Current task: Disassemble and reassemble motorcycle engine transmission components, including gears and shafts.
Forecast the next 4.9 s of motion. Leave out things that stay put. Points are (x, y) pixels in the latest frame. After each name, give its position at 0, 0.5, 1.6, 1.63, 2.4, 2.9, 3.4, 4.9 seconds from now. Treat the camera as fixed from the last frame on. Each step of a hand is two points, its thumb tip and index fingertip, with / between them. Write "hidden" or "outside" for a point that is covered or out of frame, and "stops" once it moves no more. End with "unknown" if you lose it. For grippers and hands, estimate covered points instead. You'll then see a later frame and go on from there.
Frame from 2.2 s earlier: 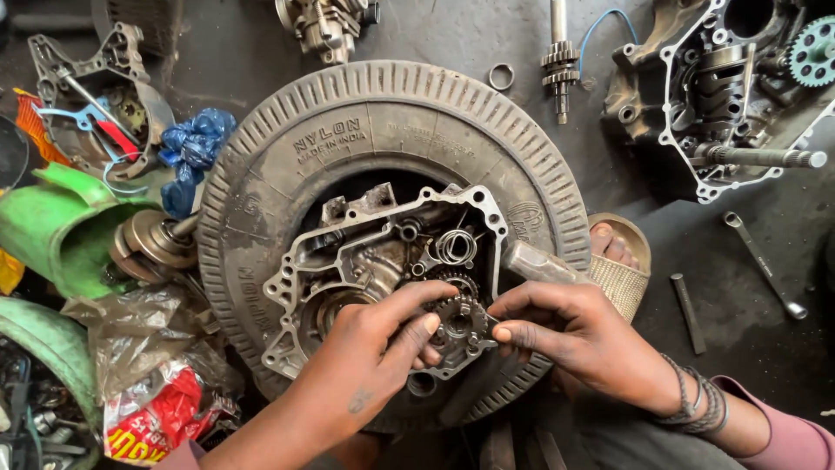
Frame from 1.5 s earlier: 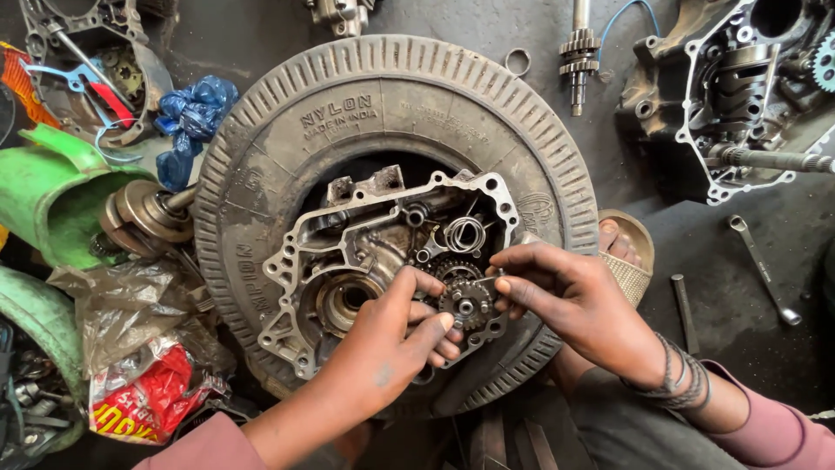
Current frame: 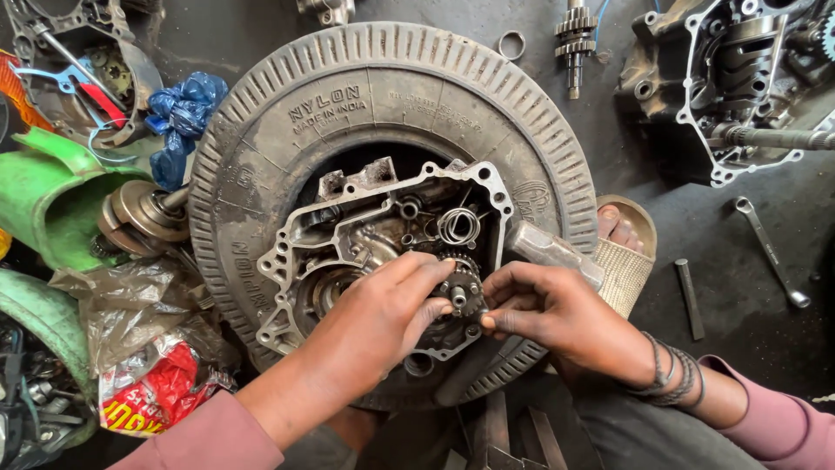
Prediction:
dark spur gear with thin wire clip: (461, 296) (462, 282) (458, 267) (459, 267) (462, 263) stops
steel gear with ring of recesses on one face: hidden hidden hidden hidden hidden (392, 274) hidden (330, 323)
left hand: (445, 309)/(452, 264) (441, 296)/(451, 252) (446, 317)/(445, 237) (447, 317)/(445, 237) (457, 311)/(443, 236) (382, 299)/(370, 251) (380, 284)/(379, 260) (314, 365)/(320, 307)
right hand: (491, 321)/(481, 302) (482, 328)/(486, 286) (477, 308)/(476, 270) (478, 308)/(476, 270) (483, 303)/(478, 267) (486, 302)/(481, 264) (487, 293)/(484, 263) (406, 263)/(386, 248)

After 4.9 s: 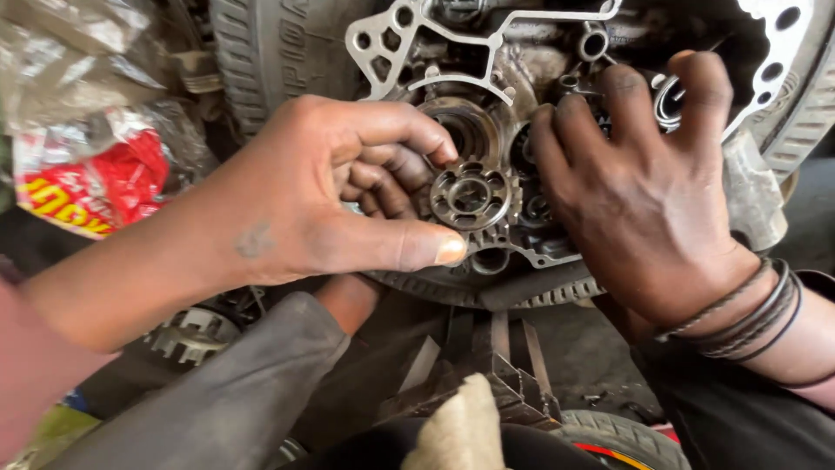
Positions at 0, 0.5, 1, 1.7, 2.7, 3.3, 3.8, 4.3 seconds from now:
steel gear with ring of recesses on one face: (471, 200) (454, 194) (611, 227) outside outside outside outside outside
small dark steel gear: hidden hidden (801, 162) outside hidden hidden hidden hidden
left hand: (441, 260)/(447, 167) (420, 250)/(434, 168) (556, 311)/(567, 166) (535, 177)/(547, 165) (566, 155)/(569, 153) outside outside outside
right hand: (574, 152)/(556, 116) (560, 164)/(574, 129) outside/(808, 155) outside outside outside/(795, 268) outside outside

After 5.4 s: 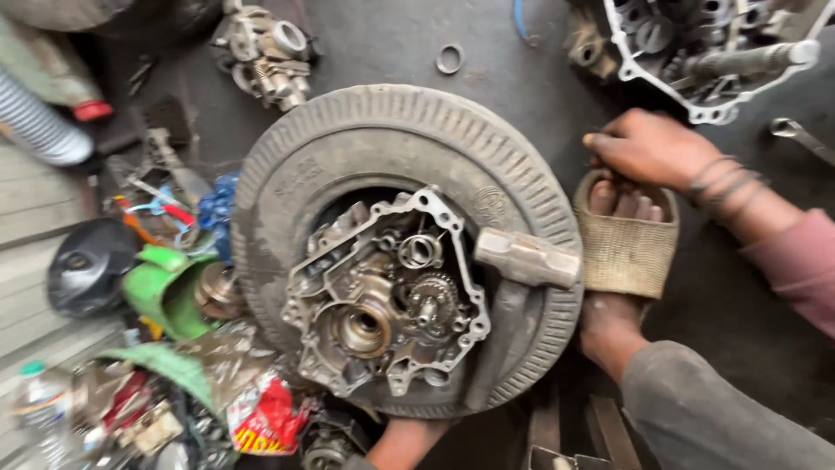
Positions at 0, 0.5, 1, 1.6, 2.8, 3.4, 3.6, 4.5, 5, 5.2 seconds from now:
steel gear with ring of recesses on one face: hidden (573, 195) outside outside outside outside outside outside outside outside
thin steel washer: (598, 154) (539, 152) hidden hidden hidden hidden hidden hidden hidden hidden
right hand: (591, 141)/(608, 164) (587, 181)/(553, 169) outside outside outside outside outside outside outside outside

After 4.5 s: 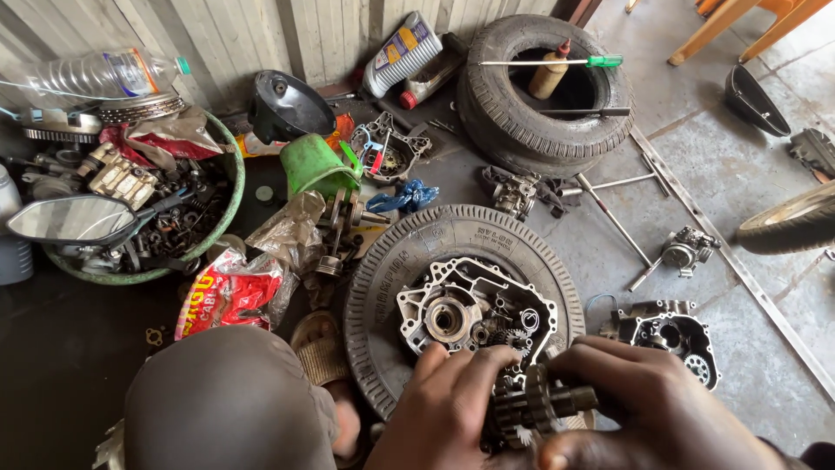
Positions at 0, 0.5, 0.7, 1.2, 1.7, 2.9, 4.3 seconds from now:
steel gear with ring of recesses on one face: (540, 401) (543, 402) (544, 403) (537, 415) (551, 410) (550, 464) (436, 356)
small dark steel gear: hidden (617, 328) (610, 365) (556, 410) (586, 402) hidden (429, 340)
transmission shaft with gear cluster: (519, 409) (521, 416) (522, 417) (521, 425) (528, 422) (536, 469) (451, 387)
left hand: (540, 446)/(511, 357) (552, 460)/(529, 389) (552, 461)/(527, 399) (541, 454)/(530, 387) (538, 452)/(527, 384) outside/(562, 438) (412, 328)/(487, 333)
right hand: (558, 457)/(540, 380) (631, 358)/(587, 295) (606, 390)/(565, 322) (613, 440)/(531, 378) (615, 440)/(596, 334) outside/(536, 418) (541, 463)/(516, 322)

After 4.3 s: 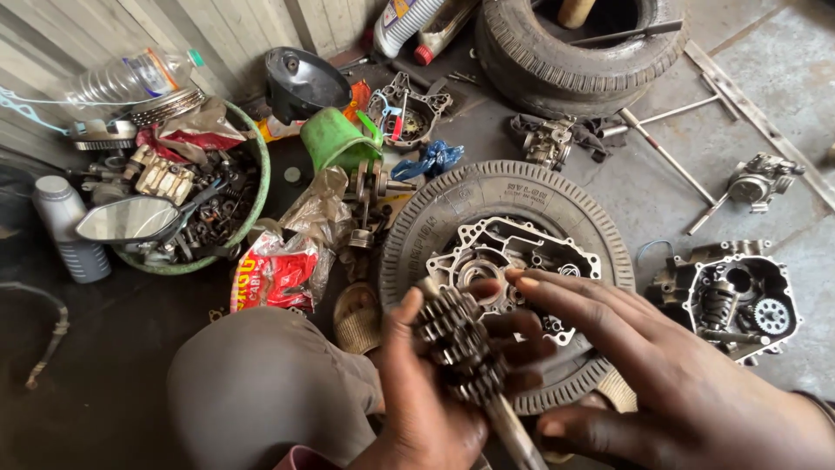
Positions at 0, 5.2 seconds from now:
right hand: (556, 429)/(524, 278) (557, 365)/(536, 343)

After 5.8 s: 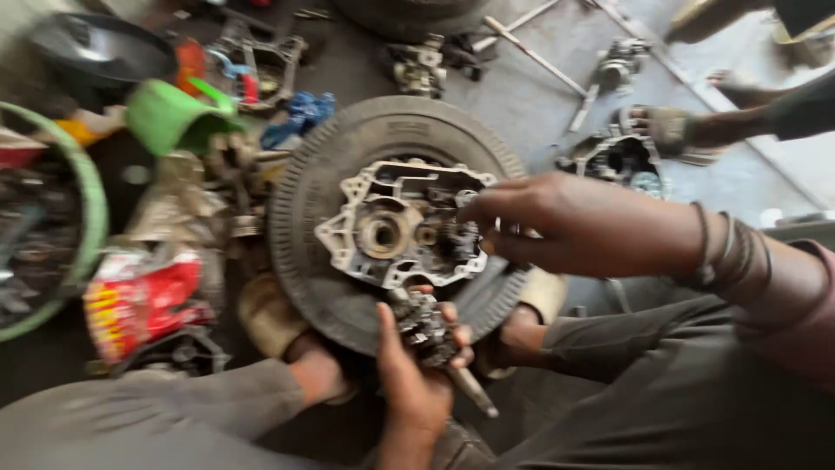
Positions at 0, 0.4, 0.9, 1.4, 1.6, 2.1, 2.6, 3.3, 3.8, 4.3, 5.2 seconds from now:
steel gear with ring of recesses on one face: (416, 316) (404, 312) (431, 308) (431, 310) (431, 311) (425, 326) (416, 350) (467, 362) (471, 387) (462, 392) (438, 374)
small dark steel gear: (408, 307) (398, 305) (428, 299) (427, 302) (427, 303) (422, 317) (413, 339) (465, 352) (478, 381) (469, 387) (445, 366)
transmission shaft with gear cluster: (428, 333) (416, 329) (438, 323) (436, 324) (436, 326) (447, 342) (428, 367) (469, 371) (471, 392) (460, 397) (434, 380)
thin steel washer: hidden hidden hidden hidden (543, 176) (519, 204) (457, 274) (456, 326) (459, 366) (477, 383) (449, 362)
left hand: (372, 310)/(421, 291) (380, 303)/(412, 287) (414, 295)/(433, 287) (417, 298)/(434, 288) (418, 299)/(434, 289) (415, 299)/(432, 284) (410, 348)/(422, 312) (474, 374)/(483, 319) (509, 399)/(490, 351) (504, 404)/(473, 347) (479, 385)/(439, 328)
right hand: (489, 245)/(458, 218) (619, 119)/(604, 110) (545, 216)/(551, 214) (541, 217)/(550, 210) (540, 183)/(546, 174) (476, 291)/(455, 268) (474, 284)/(458, 271) (491, 343)/(471, 325) (525, 389)/(483, 360) (537, 397)/(501, 366) (472, 377)/(437, 356)

